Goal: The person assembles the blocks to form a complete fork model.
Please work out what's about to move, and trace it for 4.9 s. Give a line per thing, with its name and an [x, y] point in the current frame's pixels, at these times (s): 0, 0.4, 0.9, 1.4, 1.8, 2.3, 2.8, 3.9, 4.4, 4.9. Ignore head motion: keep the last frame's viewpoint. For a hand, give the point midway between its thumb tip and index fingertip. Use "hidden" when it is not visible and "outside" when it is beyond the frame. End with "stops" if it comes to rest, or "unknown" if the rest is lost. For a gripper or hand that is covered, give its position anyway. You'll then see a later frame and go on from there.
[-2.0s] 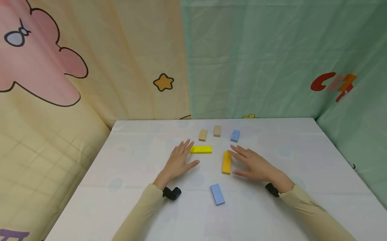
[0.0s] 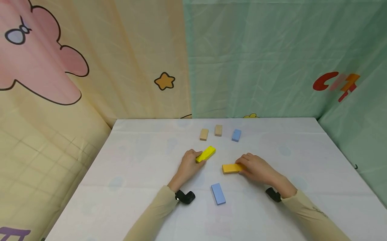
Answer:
long yellow block: [206, 155] [211, 157] [215, 158] [217, 159] stops
long orange block: [233, 168] [235, 165] [237, 160] [238, 155] [234, 152] [222, 144] [218, 144] stops
left hand: [203, 158] [210, 161] [216, 166] [214, 163] [216, 165] stops
right hand: [237, 170] [238, 169] [239, 164] [240, 158] [236, 155] [224, 146] [220, 144] [222, 146] stops

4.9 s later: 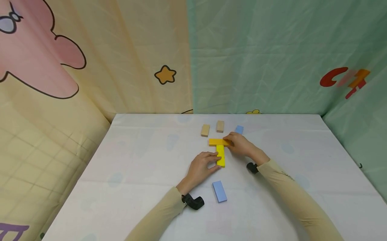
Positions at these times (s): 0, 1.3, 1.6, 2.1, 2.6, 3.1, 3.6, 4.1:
long blue block: [220, 191] [220, 191] [220, 191] [220, 191] [220, 191] [220, 192] [223, 181] [222, 180]
right hand: [224, 144] [225, 144] [225, 144] [229, 147] [223, 182] [221, 199] [222, 188] [223, 186]

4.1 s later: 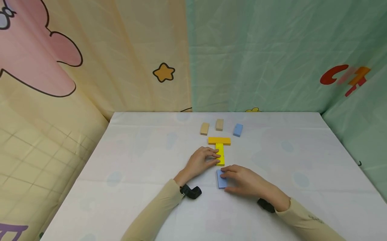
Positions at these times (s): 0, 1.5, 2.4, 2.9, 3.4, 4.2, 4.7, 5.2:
left hand: [218, 160] [219, 160] [216, 161] [221, 167] stops

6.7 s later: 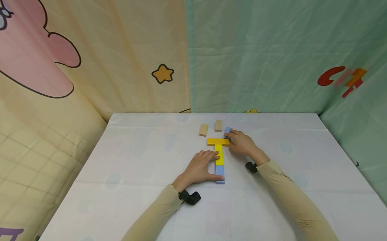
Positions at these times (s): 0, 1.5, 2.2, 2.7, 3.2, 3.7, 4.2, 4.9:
right hand: [227, 139] [226, 140] [226, 140] [225, 140] [225, 140] [226, 140] [224, 131] [219, 130]

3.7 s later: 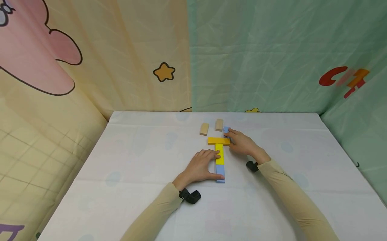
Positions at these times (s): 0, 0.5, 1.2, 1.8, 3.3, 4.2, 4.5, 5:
right hand: [226, 140] [225, 131] [219, 129] [220, 134] [220, 137] [220, 139] [219, 140] [218, 143]

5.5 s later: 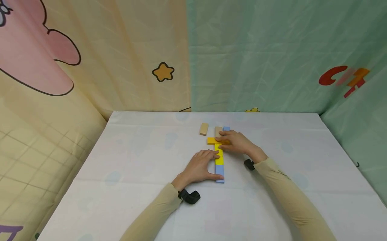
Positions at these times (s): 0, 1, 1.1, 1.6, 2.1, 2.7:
left hand: [220, 168] [220, 169] [220, 169] [213, 152] [204, 138] [210, 140]

